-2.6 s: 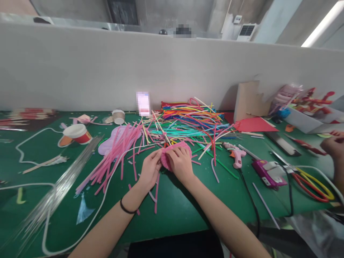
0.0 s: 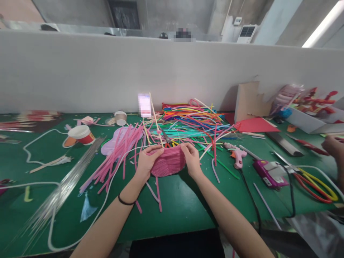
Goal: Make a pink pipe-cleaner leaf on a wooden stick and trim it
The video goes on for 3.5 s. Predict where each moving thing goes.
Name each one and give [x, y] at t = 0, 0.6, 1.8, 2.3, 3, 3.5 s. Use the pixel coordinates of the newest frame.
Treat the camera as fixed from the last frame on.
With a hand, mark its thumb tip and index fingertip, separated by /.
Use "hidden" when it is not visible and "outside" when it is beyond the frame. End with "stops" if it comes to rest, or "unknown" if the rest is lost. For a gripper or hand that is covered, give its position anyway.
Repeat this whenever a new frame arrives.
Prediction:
pink pipe-cleaner leaf on a stick: [168, 161] [167, 161] [158, 144] [159, 146] [164, 150] [166, 156]
left hand: [164, 150]/[162, 147] [164, 150]/[162, 147] [151, 143]/[154, 139] [157, 146]/[157, 141] [163, 151]/[163, 145] [157, 145]/[161, 141]
right hand: [183, 145]/[179, 147] [180, 145]/[180, 149] [176, 148]/[177, 153] [171, 142]/[174, 134] [172, 132]/[168, 132] [169, 136]/[163, 135]

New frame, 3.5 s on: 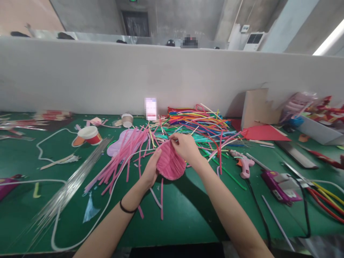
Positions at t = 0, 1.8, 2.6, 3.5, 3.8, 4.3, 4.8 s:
pink pipe-cleaner leaf on a stick: [171, 161] [152, 153] [159, 172] [151, 178] [151, 179] [153, 179] [155, 180]
left hand: [162, 149]/[166, 145] [138, 143]/[144, 139] [157, 152]/[158, 149] [155, 156]/[157, 154] [156, 156]/[158, 154] [157, 157]/[160, 155] [159, 157]/[161, 155]
right hand: [174, 140]/[168, 139] [178, 154]/[183, 153] unknown

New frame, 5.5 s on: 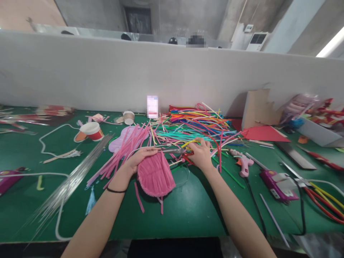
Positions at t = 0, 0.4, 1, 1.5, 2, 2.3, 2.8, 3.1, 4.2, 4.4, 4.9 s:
pink pipe-cleaner leaf on a stick: [156, 174] [156, 174] [155, 174] [155, 174] [156, 175] [156, 177] [155, 181] [154, 182] [163, 162] [163, 158] [163, 153]
scissors with red and yellow handles: [184, 150] [184, 151] [181, 148] [182, 149] [188, 140] [180, 147] [184, 146] stops
left hand: [159, 153]/[160, 151] [158, 153]/[160, 151] [158, 153]/[159, 151] [159, 153]/[162, 151] [161, 155]/[162, 154] [163, 156]/[165, 154] [163, 158]/[163, 158] [164, 158]/[163, 158] [160, 145]/[158, 144] [154, 143]/[152, 142] [151, 141]/[152, 139]
right hand: [188, 151]/[188, 150] [187, 151]/[187, 150] [185, 148]/[185, 145] [188, 148]/[187, 145] [183, 141]/[191, 136] [181, 144]/[182, 143] [167, 159]/[169, 163] [167, 159]/[168, 162] [173, 159]/[169, 150] [188, 150]/[184, 143] [182, 149]/[180, 152]

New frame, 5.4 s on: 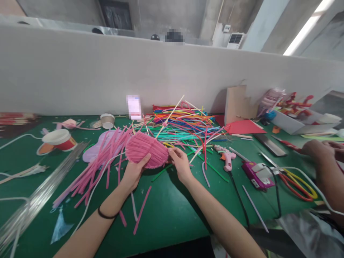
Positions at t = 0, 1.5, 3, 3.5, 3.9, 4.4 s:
left hand: [151, 155]/[146, 147] [151, 154]/[145, 144] [150, 155]/[145, 146] [150, 156]/[145, 146] [151, 156]/[145, 146] [144, 152]/[141, 145]

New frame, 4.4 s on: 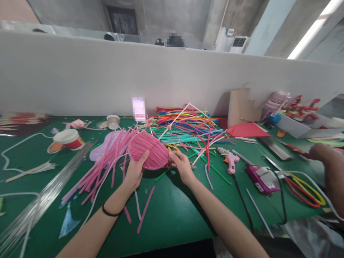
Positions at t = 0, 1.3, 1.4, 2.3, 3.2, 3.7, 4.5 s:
pink pipe-cleaner leaf on a stick: [148, 150] [148, 150] [148, 150] [148, 150] [147, 150] [146, 149] [133, 142]
left hand: [149, 152]/[146, 146] [148, 152]/[144, 145] [148, 151]/[144, 145] [148, 152]/[144, 144] [148, 151]/[144, 144] [148, 151]/[143, 144] [125, 145]/[126, 142]
right hand: [170, 153]/[168, 157] [170, 154]/[169, 158] [169, 154]/[168, 159] [166, 157]/[166, 163] [163, 159]/[163, 166] [160, 162]/[160, 168] [169, 156]/[174, 153]

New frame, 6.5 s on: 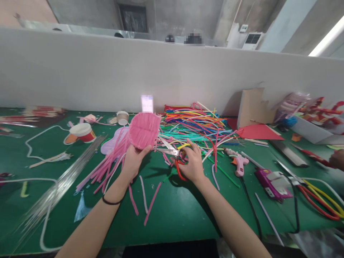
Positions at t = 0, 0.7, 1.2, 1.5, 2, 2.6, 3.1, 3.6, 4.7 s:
scissors with red and yellow handles: [178, 154] [178, 155] [175, 160] [176, 157] [176, 157] stops
left hand: [152, 147]/[146, 137] [151, 147]/[149, 137] [150, 147]/[147, 139] [151, 148]/[150, 139] stops
right hand: [173, 159]/[178, 153] [178, 161]/[180, 152] [179, 164]/[178, 156] [179, 161]/[179, 156] [179, 162]/[179, 155] [181, 160]/[180, 154] stops

